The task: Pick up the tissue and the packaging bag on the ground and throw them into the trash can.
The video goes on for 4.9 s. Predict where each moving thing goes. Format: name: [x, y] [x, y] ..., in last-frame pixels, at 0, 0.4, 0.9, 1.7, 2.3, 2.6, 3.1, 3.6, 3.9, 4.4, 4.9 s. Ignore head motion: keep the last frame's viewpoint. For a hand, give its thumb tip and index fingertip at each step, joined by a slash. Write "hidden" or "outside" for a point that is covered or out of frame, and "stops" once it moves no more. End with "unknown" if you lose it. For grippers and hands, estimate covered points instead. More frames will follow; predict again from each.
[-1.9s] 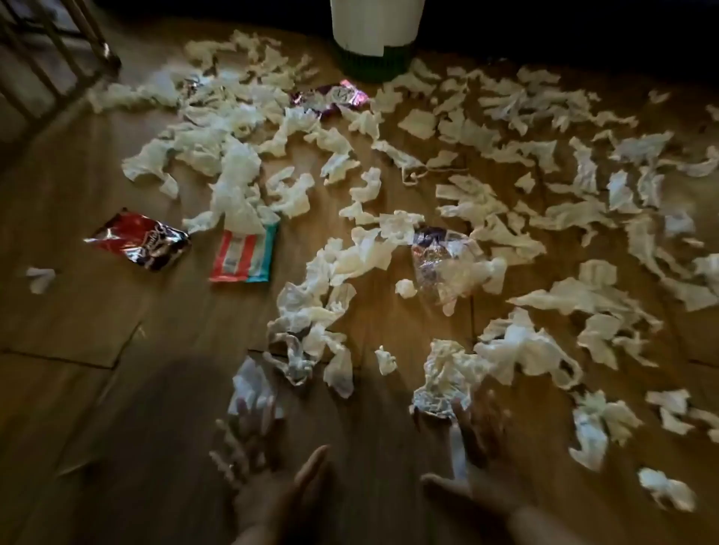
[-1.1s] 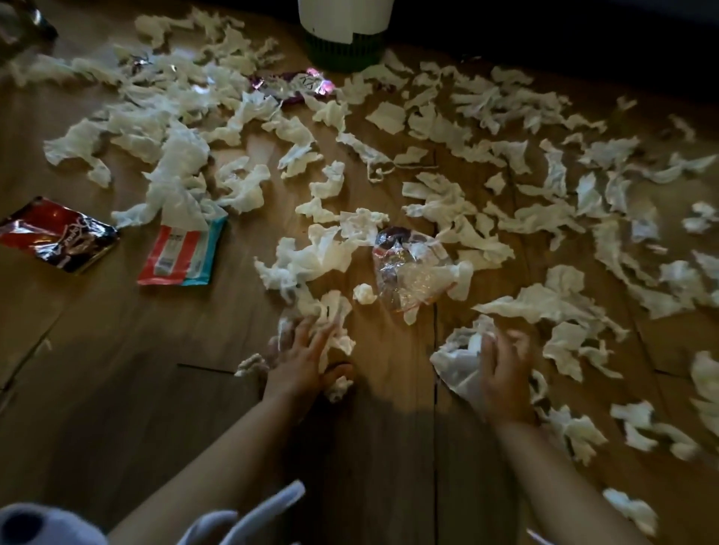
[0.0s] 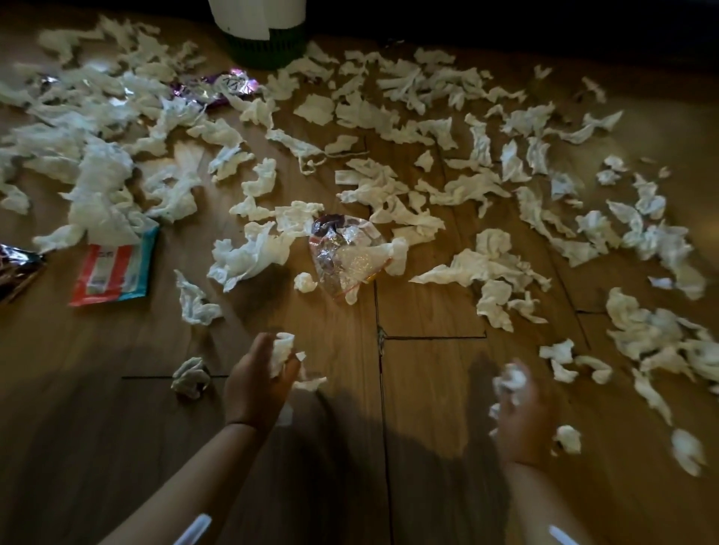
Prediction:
bunch of white tissues: [283, 355] [225, 364] [215, 306] [229, 348] outside hidden outside outside outside hidden hidden
bunch of white tissues: [509, 383] [471, 396] [297, 295] [324, 352] [232, 151] outside outside outside outside hidden hidden
left hand: [295, 358]/[286, 335] [224, 370]/[211, 367] [211, 303]/[204, 273] [229, 359]/[218, 345] outside unknown
right hand: [498, 383]/[505, 372] [439, 400]/[442, 392] [273, 293]/[286, 261] [286, 362]/[280, 341] outside unknown

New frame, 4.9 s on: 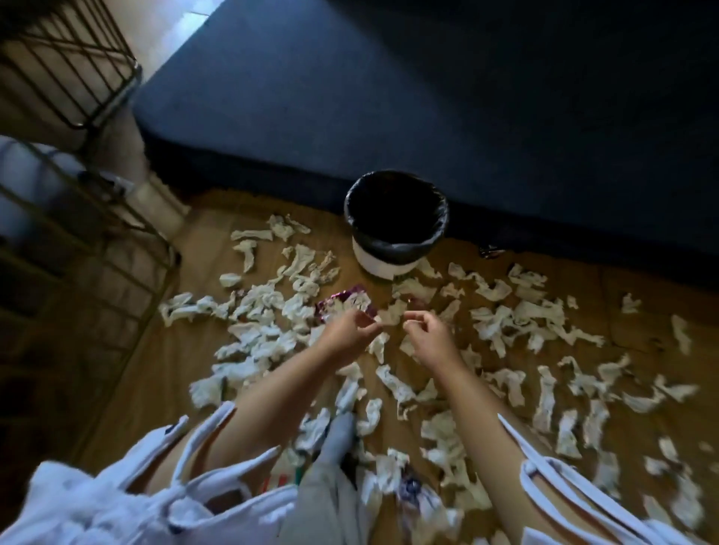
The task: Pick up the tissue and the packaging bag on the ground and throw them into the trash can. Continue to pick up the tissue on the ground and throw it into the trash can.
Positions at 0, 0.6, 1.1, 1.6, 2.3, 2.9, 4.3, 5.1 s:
red and black coffee packet: [206, 481] [206, 481] [206, 481] [215, 488] [207, 403] [314, 238] hidden hidden
red and teal packet: [278, 509] [278, 509] [278, 509] [276, 500] [308, 423] [394, 224] hidden hidden
left hand: [386, 322]/[379, 323] outside [164, 540]/[160, 519] [207, 491]/[188, 477] [194, 411]/[188, 399] [303, 246]/[303, 248] [220, 409]/[224, 402] [189, 481]/[159, 485]
right hand: [406, 320]/[402, 311] outside [260, 535]/[266, 530] [276, 504]/[303, 498] [317, 434]/[322, 428] [398, 236]/[402, 235] [276, 399]/[271, 393] [282, 456]/[320, 423]

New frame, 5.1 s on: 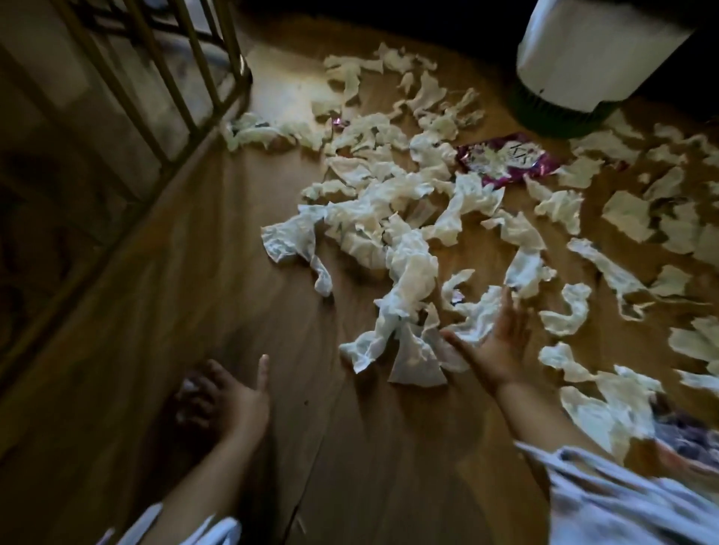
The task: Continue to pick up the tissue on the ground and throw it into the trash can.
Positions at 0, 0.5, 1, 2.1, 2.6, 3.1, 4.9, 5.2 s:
bunch of white tissues: [376, 337] [394, 332] [401, 353] [371, 317] [371, 360] [399, 283] outside hidden
bunch of white tissues: [474, 311] [407, 390] [533, 337] [465, 360] [509, 281] [494, 360] outside hidden
left hand: [263, 360]/[208, 363] [401, 318]/[390, 299] [443, 370]/[422, 316] [390, 329]/[383, 299] [404, 352]/[391, 345] [431, 306]/[422, 302] outside outside
right hand: [437, 334]/[509, 287] [403, 390]/[399, 387] [526, 341]/[533, 342] [432, 363]/[430, 343] [501, 271]/[509, 259] [467, 353]/[466, 339] outside outside

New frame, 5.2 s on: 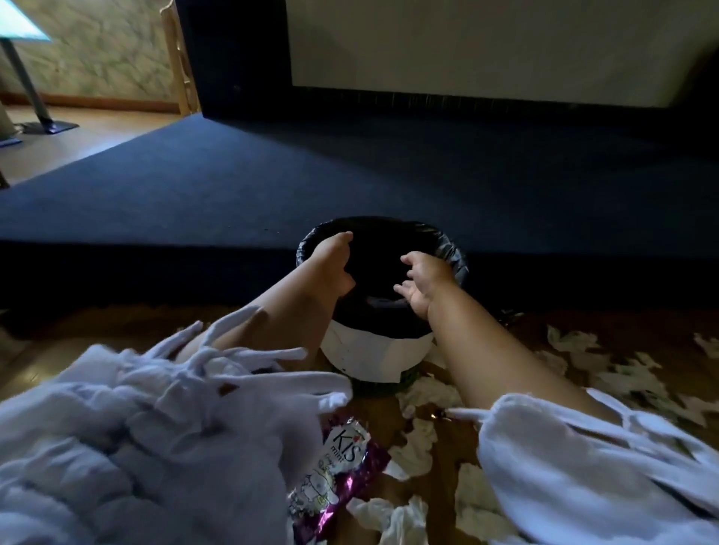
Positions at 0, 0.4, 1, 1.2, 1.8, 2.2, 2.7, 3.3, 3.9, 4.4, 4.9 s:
bunch of white tissues: outside outside outside outside outside outside outside outside [240, 378] [351, 267] hidden
bunch of white tissues: outside outside outside outside outside outside outside [221, 527] [326, 331] [407, 249] hidden
left hand: [359, 234]/[360, 245] [290, 420]/[288, 408] outside outside outside outside outside/[173, 536] outside [209, 336]/[228, 349] [331, 221]/[346, 238] [365, 229]/[365, 243]
right hand: [401, 261]/[400, 258] [314, 423]/[300, 422] outside outside outside outside outside outside [349, 290]/[322, 309] [400, 239]/[401, 235] [404, 246]/[402, 248]

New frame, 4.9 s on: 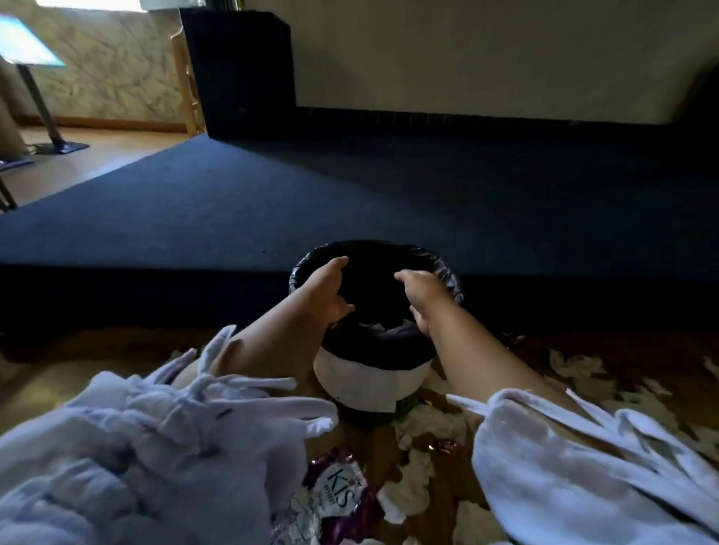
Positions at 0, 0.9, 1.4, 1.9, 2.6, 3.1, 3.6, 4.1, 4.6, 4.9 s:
bunch of tissues with pink wrapper: [112, 540] [112, 540] [112, 540] [112, 540] [102, 543] [113, 540] [157, 535] [197, 520] [194, 525] [176, 527]
left hand: [356, 257]/[357, 270] outside outside outside outside outside outside outside/[87, 540] outside outside
right hand: [396, 274]/[395, 275] outside outside outside [87, 540]/[82, 544] [75, 514]/[113, 480] outside/[86, 530] [153, 524]/[168, 525] outside/[142, 534] [129, 517]/[142, 525]

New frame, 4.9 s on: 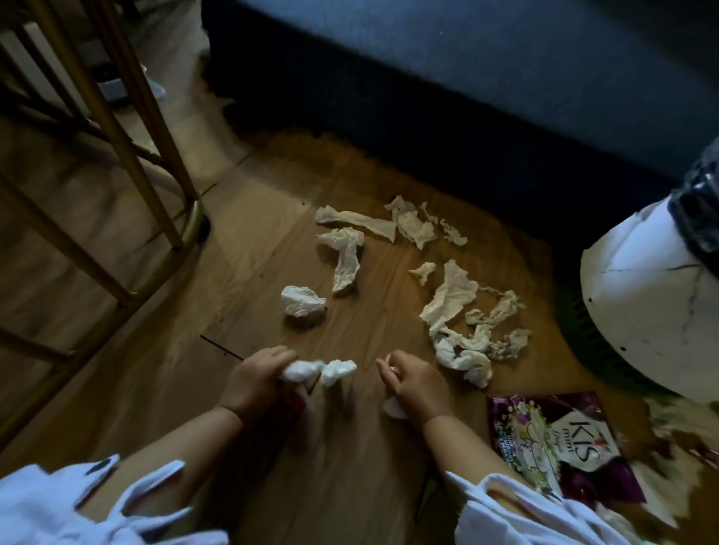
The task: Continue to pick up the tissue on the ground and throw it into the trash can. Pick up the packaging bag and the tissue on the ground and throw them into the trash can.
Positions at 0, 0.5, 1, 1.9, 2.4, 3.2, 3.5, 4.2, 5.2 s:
purple KIS candy bag: [559, 449] [559, 449] [559, 449] [559, 449] [559, 449] [647, 411] outside hidden hidden
bunch of tissues with orange wrapper: [309, 372] [354, 403] [459, 279] hidden hidden hidden hidden hidden hidden
bunch of tissues with pink wrapper: [395, 380] [413, 395] [599, 279] hidden hidden hidden hidden hidden hidden
bunch of white tissues: [466, 326] [466, 326] [466, 326] [466, 326] [466, 326] [508, 318] [580, 234] outside hidden
left hand: [308, 379]/[302, 365] [342, 429]/[355, 396] [508, 269]/[489, 291] outside [526, 341]/[501, 301] [529, 333]/[523, 331] [645, 213]/[613, 218] outside [466, 317]/[465, 305]
right hand: [377, 359]/[387, 371] [399, 372]/[419, 395] [598, 213]/[618, 253] outside [623, 386]/[618, 374] [684, 400]/[699, 382] outside outside [549, 305]/[539, 297]

